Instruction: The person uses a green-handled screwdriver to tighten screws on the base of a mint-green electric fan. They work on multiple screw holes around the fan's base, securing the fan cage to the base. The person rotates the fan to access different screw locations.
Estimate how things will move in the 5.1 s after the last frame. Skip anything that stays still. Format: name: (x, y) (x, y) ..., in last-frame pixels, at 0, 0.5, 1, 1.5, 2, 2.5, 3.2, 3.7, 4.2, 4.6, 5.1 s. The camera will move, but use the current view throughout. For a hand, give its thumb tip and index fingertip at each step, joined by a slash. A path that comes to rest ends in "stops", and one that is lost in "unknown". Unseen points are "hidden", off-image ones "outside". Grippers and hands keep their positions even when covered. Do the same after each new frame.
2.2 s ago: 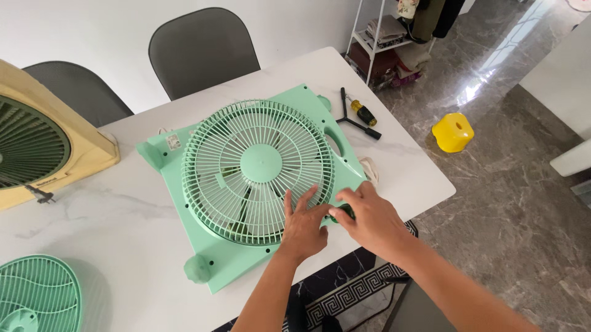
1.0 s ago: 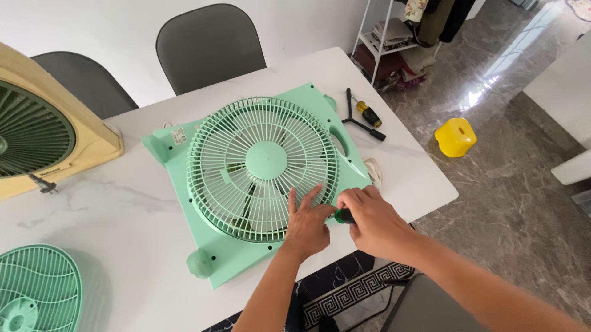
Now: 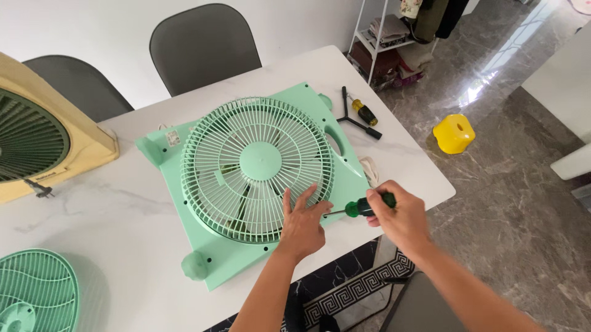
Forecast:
green-handled screwdriver: (364, 207) (399, 198) (356, 210) (344, 211) (392, 202) (423, 216) (394, 208) (390, 207) (393, 205) (391, 206) (387, 205)
left hand: (314, 227)/(331, 207) (319, 227)/(331, 194) (312, 230)/(327, 192) (311, 229)/(326, 193) (325, 225)/(324, 202) (348, 234)/(358, 219) (348, 242)/(354, 222) (346, 245)/(355, 221) (364, 230)/(367, 212) (373, 219)/(376, 202) (368, 219)/(374, 203)
right hand: (369, 192)/(370, 198) (403, 185)/(404, 190) (350, 204)/(359, 203) (338, 207)/(347, 204) (398, 192)/(399, 196) (426, 203)/(428, 211) (388, 200)/(398, 203) (382, 205)/(393, 204) (386, 209)/(404, 206) (393, 216)/(393, 200) (386, 204)/(392, 196)

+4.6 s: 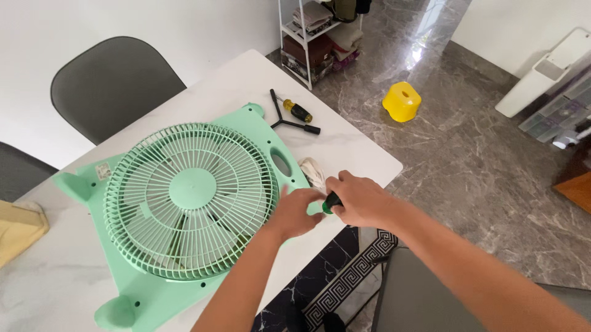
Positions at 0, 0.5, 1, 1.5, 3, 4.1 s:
left hand: (322, 217)/(322, 199) (318, 218)/(321, 200) (304, 228)/(318, 202) (333, 219)/(333, 194) (297, 227)/(311, 213) (299, 226)/(312, 212)
right hand: (336, 211)/(333, 194) (324, 202)/(330, 191) (324, 201)/(334, 190) (330, 198)/(340, 198) (330, 208)/(323, 191) (321, 208)/(321, 175)

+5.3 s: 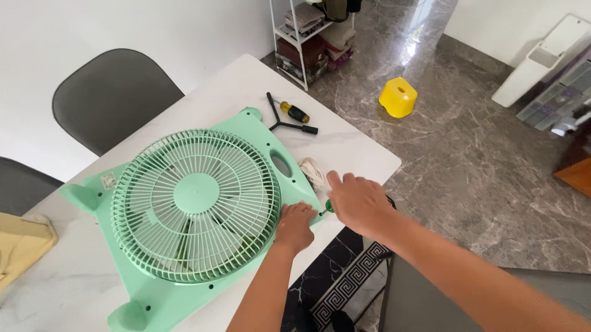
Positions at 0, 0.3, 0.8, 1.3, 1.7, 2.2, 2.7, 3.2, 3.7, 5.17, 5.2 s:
green-handled screwdriver: (331, 204) (335, 197) (337, 198) (336, 201) (335, 202) (338, 191) (339, 191) (340, 203) (343, 189) (329, 134) (329, 133)
left hand: (304, 230)/(317, 213) (304, 229)/(317, 214) (303, 229)/(317, 213) (303, 230)/(317, 213) (303, 229)/(316, 213) (303, 231)/(317, 213) (303, 231)/(316, 212) (305, 230)/(317, 215) (302, 219)/(312, 205) (283, 199)/(285, 186) (283, 200)/(285, 187)
right hand: (333, 200)/(337, 184) (325, 203)/(332, 175) (330, 208)/(335, 177) (325, 197)/(337, 178) (336, 214)/(332, 193) (326, 189)/(339, 183) (333, 195)/(340, 180) (334, 212)/(335, 198) (347, 200)/(337, 186) (335, 135)/(323, 126) (335, 132)/(324, 123)

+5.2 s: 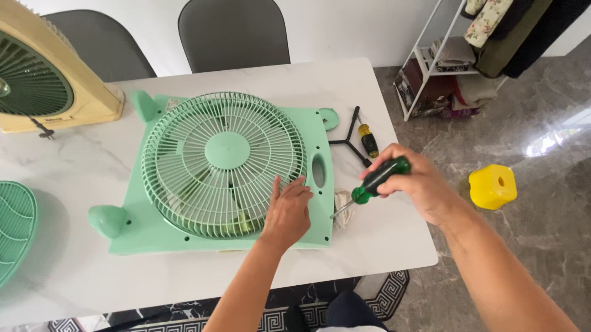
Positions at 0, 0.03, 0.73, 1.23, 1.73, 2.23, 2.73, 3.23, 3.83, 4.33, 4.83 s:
green-handled screwdriver: (375, 182) (377, 181) (353, 159) (342, 167) (345, 172) (345, 175) (347, 171) (346, 173) (345, 166) stops
left hand: (300, 207)/(310, 197) (300, 207)/(310, 198) (318, 210)/(309, 166) (319, 206)/(309, 162) (317, 207)/(309, 163) (318, 207)/(309, 163) (318, 207)/(309, 163) (318, 205)/(309, 162) stops
right hand: (381, 186)/(375, 170) (383, 183)/(378, 167) (351, 164)/(352, 154) (342, 176)/(337, 163) (344, 180)/(338, 167) (347, 185)/(339, 171) (344, 177)/(346, 166) (345, 178)/(350, 169) (342, 170)/(347, 161) (339, 180)/(337, 164) (343, 179)/(339, 163)

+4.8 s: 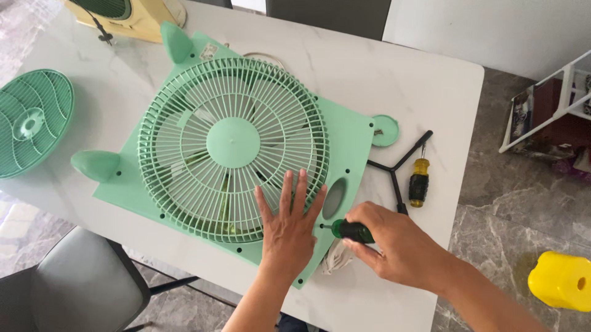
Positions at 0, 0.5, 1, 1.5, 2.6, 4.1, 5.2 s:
green-handled screwdriver: (351, 231) (361, 221) (361, 217) (342, 229) (337, 239) (335, 232) (338, 237)
left hand: (312, 238)/(323, 188) (319, 249)/(315, 225) (319, 248)/(324, 212) (316, 247)/(323, 216) (344, 254)/(347, 223) (342, 246)/(341, 229) (321, 237)/(335, 224)
right hand: (345, 247)/(351, 222) (354, 227)/(365, 211) (354, 222)/(365, 206) (337, 243)/(345, 220) (324, 260)/(334, 221) (345, 231)/(370, 231) (343, 239)/(342, 213)

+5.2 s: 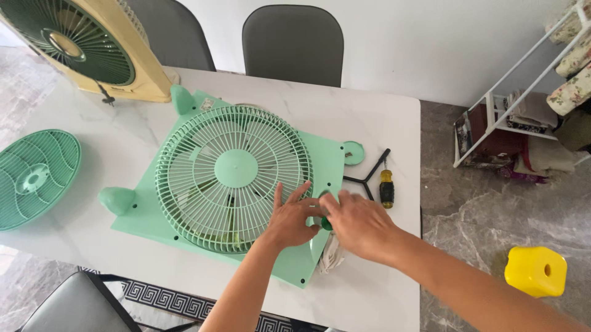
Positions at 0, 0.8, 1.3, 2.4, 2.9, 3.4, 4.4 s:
green-handled screwdriver: (329, 221) (330, 222) (331, 222) (332, 218) (341, 214) (343, 211) (361, 208)
left hand: (316, 230)/(325, 218) (312, 230)/(323, 222) (313, 232)/(324, 226) (320, 232)/(326, 224) (309, 227)/(325, 215) (302, 221)/(320, 207) (303, 223)/(319, 209)
right hand: (333, 223)/(329, 202) (336, 223)/(338, 204) (342, 225)/(338, 204) (340, 226)/(328, 212) (328, 215)/(348, 207) (343, 218)/(339, 204) (363, 202)/(365, 194)

